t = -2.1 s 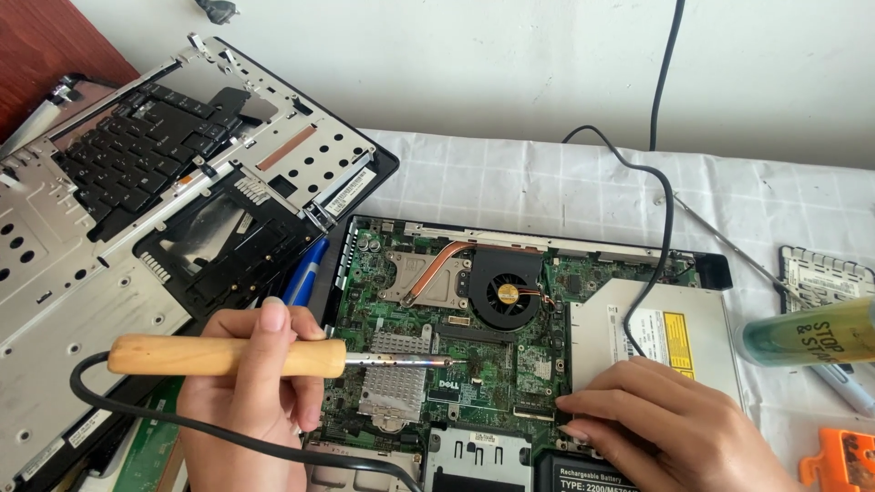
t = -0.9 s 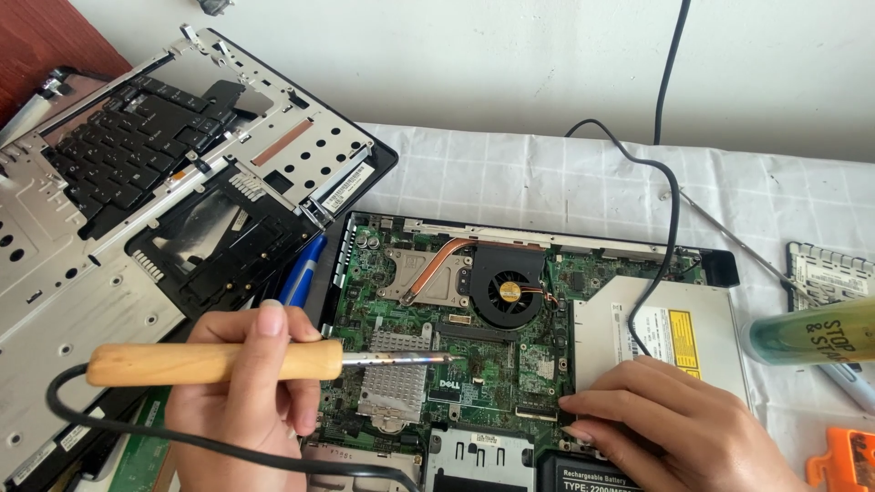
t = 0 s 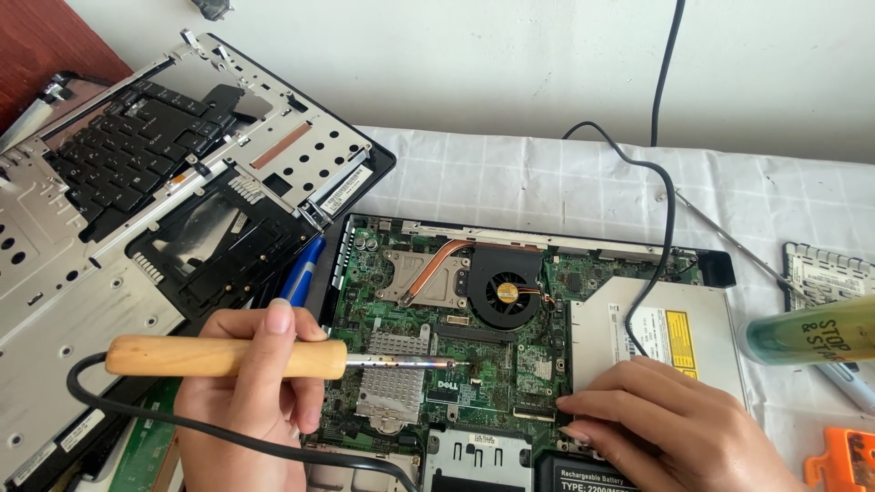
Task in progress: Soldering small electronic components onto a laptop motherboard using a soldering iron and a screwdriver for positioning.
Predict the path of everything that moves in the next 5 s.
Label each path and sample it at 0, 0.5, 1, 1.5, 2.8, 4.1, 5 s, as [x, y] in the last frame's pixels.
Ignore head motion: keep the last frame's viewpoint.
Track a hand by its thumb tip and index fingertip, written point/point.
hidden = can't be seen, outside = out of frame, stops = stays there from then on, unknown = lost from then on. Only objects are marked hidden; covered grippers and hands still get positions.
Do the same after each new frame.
wooden-handled soldering iron: [288, 358] [287, 360] [282, 361] [278, 363] [291, 359] [286, 358] [299, 454]
left hand: [275, 308]/[287, 340] [274, 306]/[286, 339] [270, 309]/[283, 340] [266, 309]/[279, 343] [284, 311]/[292, 339] [277, 310]/[287, 339] [375, 489]/[347, 460]
right hand: [573, 429]/[565, 408] [572, 430]/[562, 407] [573, 430]/[563, 408] [572, 430]/[563, 407] [573, 427]/[563, 405] [572, 428]/[563, 405] [581, 451]/[578, 412]

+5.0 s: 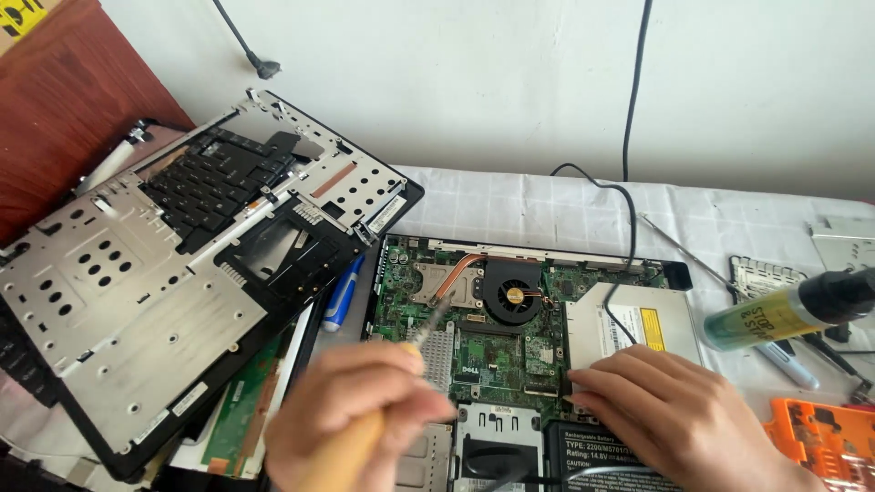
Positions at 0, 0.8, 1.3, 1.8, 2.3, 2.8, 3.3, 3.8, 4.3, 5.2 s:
wooden-handled soldering iron: [390, 383] [635, 464] [664, 434] [783, 352] [660, 364] [657, 368] [651, 360] [656, 359] [655, 363] [660, 352]
blue and white screwdriver: [353, 271] [353, 271] [353, 271] [353, 271] [353, 271] [353, 271] [353, 271] [351, 304] [324, 336] [359, 341]
left hand: [442, 406]/[423, 386] outside outside/[621, 437] [662, 480]/[613, 473] [789, 408]/[698, 327] [404, 368]/[403, 329] [399, 353]/[401, 318] [336, 365]/[334, 298] [330, 370]/[303, 317] [283, 343]/[313, 333]
right hand: [577, 406]/[573, 377] outside/[617, 451] [668, 445]/[641, 422] [810, 354]/[764, 321] [664, 364]/[634, 349] [659, 352]/[636, 354] [653, 344]/[615, 343] [670, 338]/[622, 344] [693, 330]/[623, 342] [706, 324]/[632, 333]

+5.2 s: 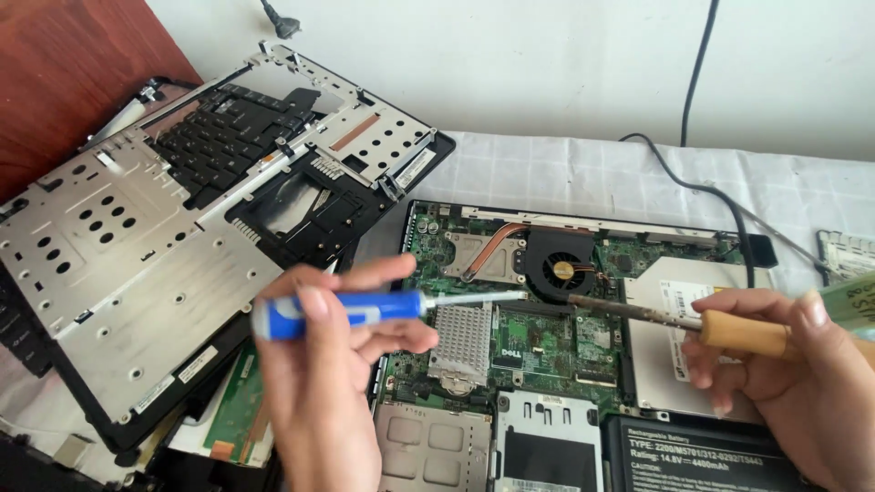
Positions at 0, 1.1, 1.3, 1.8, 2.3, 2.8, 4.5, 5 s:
wooden-handled soldering iron: [738, 333] [737, 358] [731, 378] [766, 417] [759, 459] [755, 460] hidden hidden
blue and white screwdriver: [390, 306] [383, 317] [386, 321] [395, 326] [393, 331] stops
left hand: [305, 292]/[339, 289] [334, 279]/[337, 281] [336, 274]/[338, 276] [325, 280]/[330, 283] [323, 279]/[328, 282] [326, 281]/[331, 283] [328, 281]/[337, 285] [333, 276]/[341, 281]
right hand: [804, 299]/[701, 313] [762, 344]/[731, 361] [750, 366]/[720, 383] [772, 349]/[748, 366] [758, 334]/[739, 351] [745, 339]/[728, 359] unknown

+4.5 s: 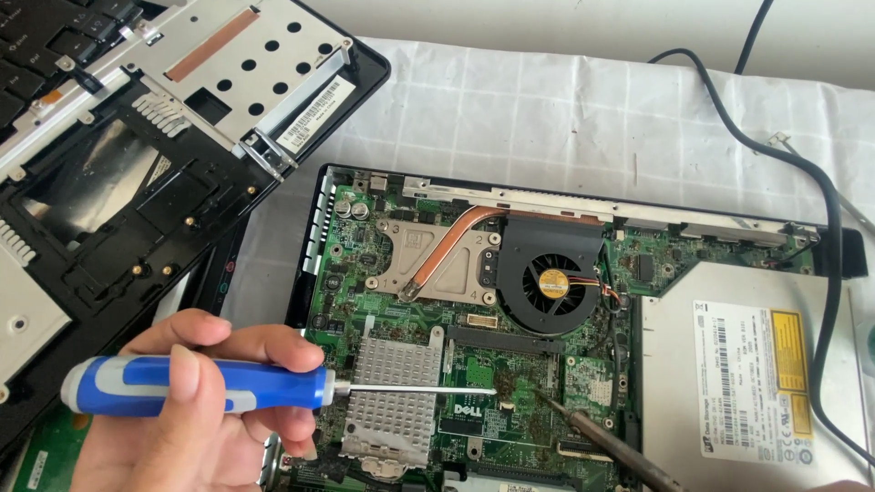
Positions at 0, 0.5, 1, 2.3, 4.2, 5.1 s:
wooden-handled soldering iron: hidden hidden outside [812, 437] [815, 416] [799, 473]
blue and white screwdriver: [280, 387] [280, 385] [275, 358] [286, 360] [294, 362] [295, 363]
left hand: [172, 311]/[203, 305] [175, 307]/[206, 301] [187, 327]/[222, 321] [187, 324]/[231, 319] [196, 326]/[235, 317] [197, 328]/[237, 319]

